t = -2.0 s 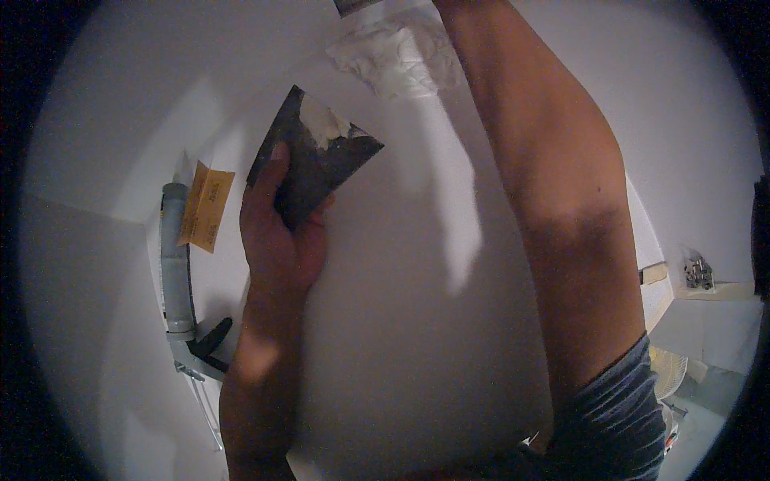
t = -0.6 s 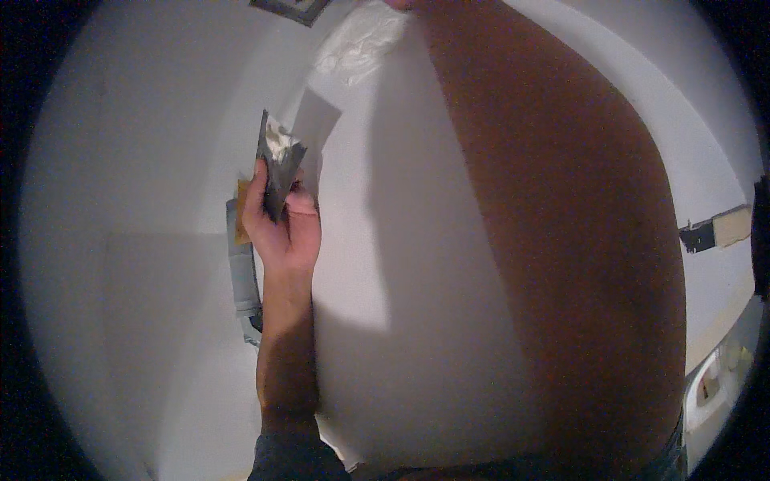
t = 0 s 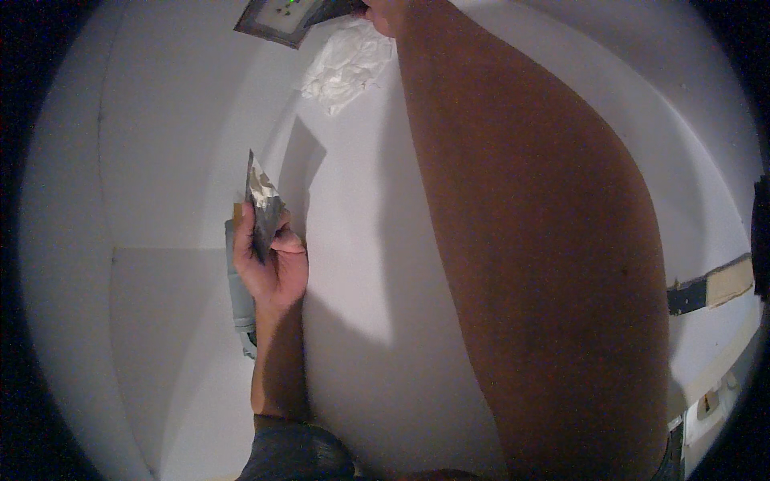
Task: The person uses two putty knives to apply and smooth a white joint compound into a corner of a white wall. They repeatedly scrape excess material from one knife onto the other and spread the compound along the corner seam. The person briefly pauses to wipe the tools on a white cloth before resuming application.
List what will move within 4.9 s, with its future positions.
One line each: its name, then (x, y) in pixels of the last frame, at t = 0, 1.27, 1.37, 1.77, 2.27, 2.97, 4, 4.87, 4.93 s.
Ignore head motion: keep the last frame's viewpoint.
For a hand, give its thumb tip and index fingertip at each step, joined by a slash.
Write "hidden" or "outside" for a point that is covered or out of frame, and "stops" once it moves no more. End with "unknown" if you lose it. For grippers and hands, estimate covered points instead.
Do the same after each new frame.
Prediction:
dark metal putty knife: (263, 204) (263, 147) (274, 136) (286, 132) (310, 128) (301, 136) (301, 148) stops
dark metal putty knife: (334, 10) (216, 93) (223, 94) (281, 33) (324, 54) hidden hidden hidden hidden
left hand: (244, 208)/(252, 193) (242, 168)/(252, 142) (250, 157)/(262, 130) (252, 154)/(268, 126) (272, 139)/(295, 113) (292, 147)/(288, 133) (261, 152)/(284, 132) stops
right hand: outside (198, 53)/(205, 56) (271, 92)/(229, 88) outside/(273, 4) outside/(292, 62) outside outside outside outside

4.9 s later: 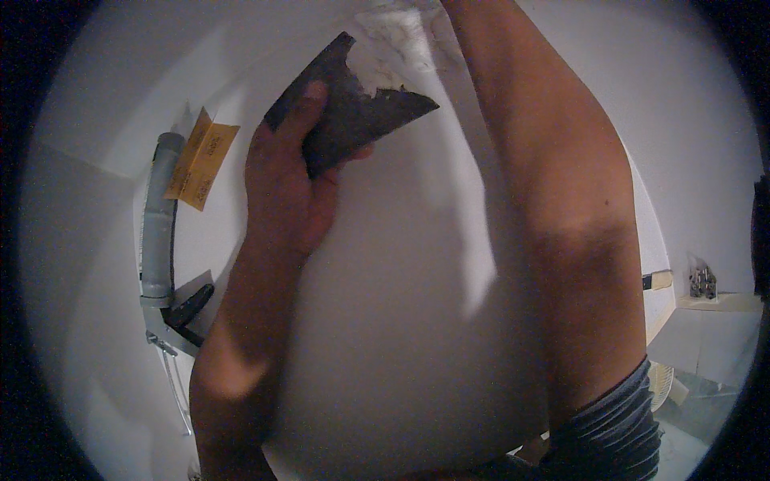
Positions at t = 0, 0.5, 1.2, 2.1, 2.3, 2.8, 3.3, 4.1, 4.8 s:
dark metal putty knife: (346, 106) (352, 105) (328, 93) (291, 119) (284, 123) (326, 94) (362, 83) (378, 218) outside
dark metal putty knife: hidden hidden hidden outside outside outside outside (640, 252) (613, 428)
left hand: (314, 82)/(331, 77) (325, 84)/(341, 79) (297, 83)/(316, 69) (263, 108)/(281, 99) (254, 113)/(273, 101) (291, 85)/(317, 71) (333, 72)/(347, 59) (338, 215)/(366, 199) outside
right hand: outside outside outside outside outside outside outside (617, 293)/(649, 236) (621, 426)/(620, 441)

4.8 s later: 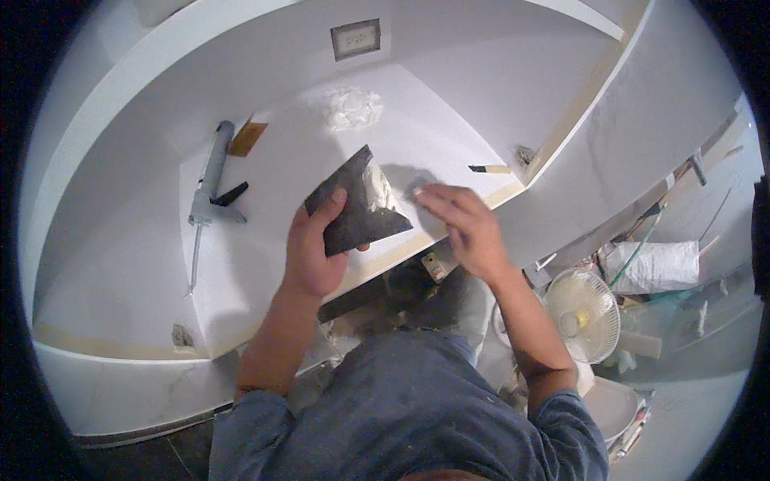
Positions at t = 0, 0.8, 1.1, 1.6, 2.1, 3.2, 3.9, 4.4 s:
dark metal putty knife: (359, 207) (380, 254) (355, 247) (363, 259) (372, 241) (332, 144) (326, 95) (334, 97)
dark metal putty knife: (423, 195) (437, 253) (463, 202) (421, 253) (453, 237) (466, 162) (419, 143) (378, 97)
left hand: (339, 193)/(352, 184) (368, 277)/(389, 255) (358, 270)/(361, 245) (358, 255)/(368, 219) (350, 240)/(360, 217) (319, 136)/(324, 134) (323, 80)/(331, 83) (327, 87)/(340, 86)
right hand: (453, 218)/(423, 190) (443, 236)/(414, 231) (489, 209)/(465, 184) (432, 277)/(403, 272) (436, 263)/(436, 229) (464, 185)/(464, 157) (443, 149)/(413, 129) (401, 102)/(368, 88)

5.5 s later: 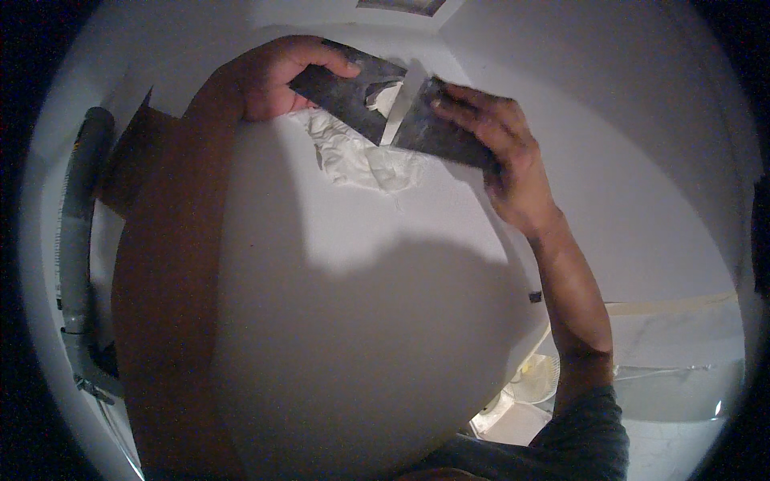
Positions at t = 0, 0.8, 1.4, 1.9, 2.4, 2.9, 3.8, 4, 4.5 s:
dark metal putty knife: (354, 89) (373, 95) (367, 97) (372, 91) (351, 89) (371, 90) (363, 49) (346, 44) (373, 56)
dark metal putty knife: (443, 125) (449, 33) (431, 30) (442, 29) (436, 21) (436, 28) (440, 75) (415, 77) (472, 111)
left hand: (334, 93)/(355, 74) (376, 73)/(386, 69) (372, 75)/(380, 69) (375, 67)/(380, 66) (354, 68)/(362, 69) (375, 68)/(383, 70) (349, 27)/(365, 29) (344, 25)/(359, 26) (368, 34)/(381, 27)
right hand: (473, 149)/(442, 106) (440, 19)/(427, 8) (420, 22)/(412, 7) (435, 19)/(424, 10) (431, 14)/(421, 7) (409, 24)/(410, 8) (458, 89)/(428, 55) (441, 97)/(404, 55) (498, 128)/(458, 85)

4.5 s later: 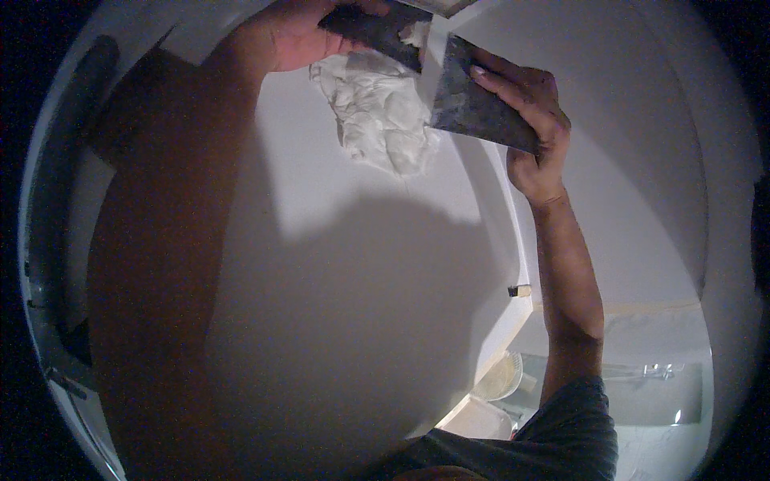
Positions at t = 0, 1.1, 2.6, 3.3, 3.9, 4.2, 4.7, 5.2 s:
dark metal putty knife: (383, 31) (373, 38) (365, 38) (369, 39) (371, 42) (376, 32) outside outside
dark metal putty knife: (480, 101) (467, 24) (432, 19) (441, 18) (446, 21) (518, 21) (406, 26) (467, 77)
left hand: (386, 7)/(396, 5) (382, 11)/(390, 13) (361, 9)/(370, 11) (361, 13)/(371, 14) (364, 9)/(375, 11) (370, 5)/(384, 6) outside outside
right hand: (501, 121)/(472, 72) (468, 21)/(457, 6) (441, 29)/(430, 14) (445, 11)/outside (450, 18)/(445, 12) (509, 32)/(503, 30) (422, 50)/outside (485, 116)/(474, 71)

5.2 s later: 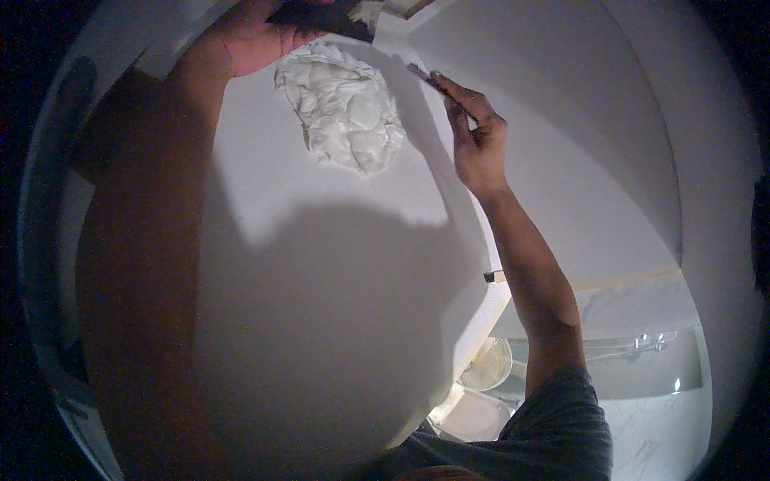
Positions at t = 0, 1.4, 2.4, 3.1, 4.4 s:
dark metal putty knife: (331, 17) (342, 29) (341, 31) (339, 36) (343, 38)
dark metal putty knife: (433, 83) (423, 82) (415, 86) (456, 20) (447, 15)
left hand: (318, 19)/(333, 7) (342, 21)/(355, 7) (344, 26)/(357, 9) (344, 29)/(358, 8) (344, 33)/(361, 14)
right hand: (452, 118)/(439, 77) (438, 70)/(442, 64) (425, 73)/(432, 65) (464, 17)/(477, 13) (458, 6)/(476, 9)

